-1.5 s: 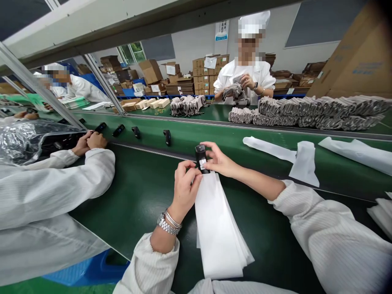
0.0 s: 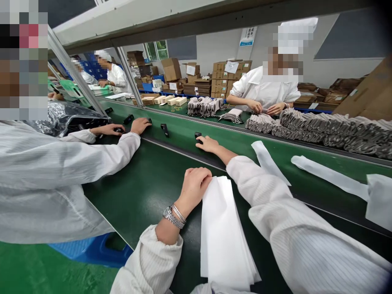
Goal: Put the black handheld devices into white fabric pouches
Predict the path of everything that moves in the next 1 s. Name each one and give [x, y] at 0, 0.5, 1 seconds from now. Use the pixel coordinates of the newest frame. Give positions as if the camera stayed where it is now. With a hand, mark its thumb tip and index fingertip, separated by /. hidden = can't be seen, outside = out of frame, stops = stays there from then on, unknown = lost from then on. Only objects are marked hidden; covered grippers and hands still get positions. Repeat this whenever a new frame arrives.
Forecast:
black handheld device: [198, 139] [223, 154] hidden
left hand: [209, 177]/[210, 181] [215, 181]/[211, 183] [203, 170]/[204, 173]
right hand: [198, 145]/[198, 139] [220, 157]/[227, 136] [211, 187]/[207, 192]

